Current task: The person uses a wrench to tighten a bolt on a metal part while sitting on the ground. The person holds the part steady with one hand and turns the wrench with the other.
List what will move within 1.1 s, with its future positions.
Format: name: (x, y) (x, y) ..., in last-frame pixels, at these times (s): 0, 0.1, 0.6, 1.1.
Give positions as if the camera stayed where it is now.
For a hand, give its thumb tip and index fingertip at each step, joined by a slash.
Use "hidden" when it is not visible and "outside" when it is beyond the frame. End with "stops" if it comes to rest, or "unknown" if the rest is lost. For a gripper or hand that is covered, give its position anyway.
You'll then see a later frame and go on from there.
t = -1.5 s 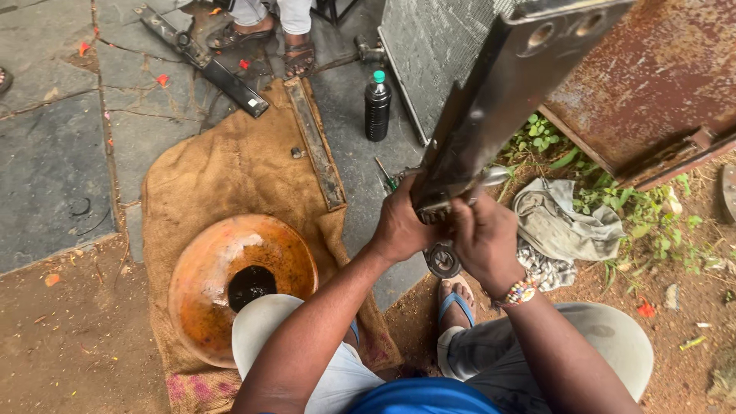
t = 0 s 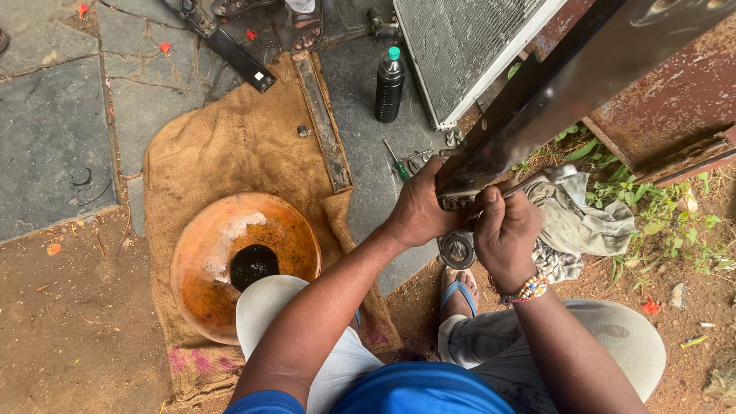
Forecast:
silver metal wrench: (523, 185) (546, 184) (556, 171) (562, 169)
long black metal part: (554, 94) (551, 89) (528, 81) (529, 79)
right hand: (494, 186)/(487, 199) (506, 185)/(494, 199) (502, 176)/(488, 187) (524, 174)/(503, 190)

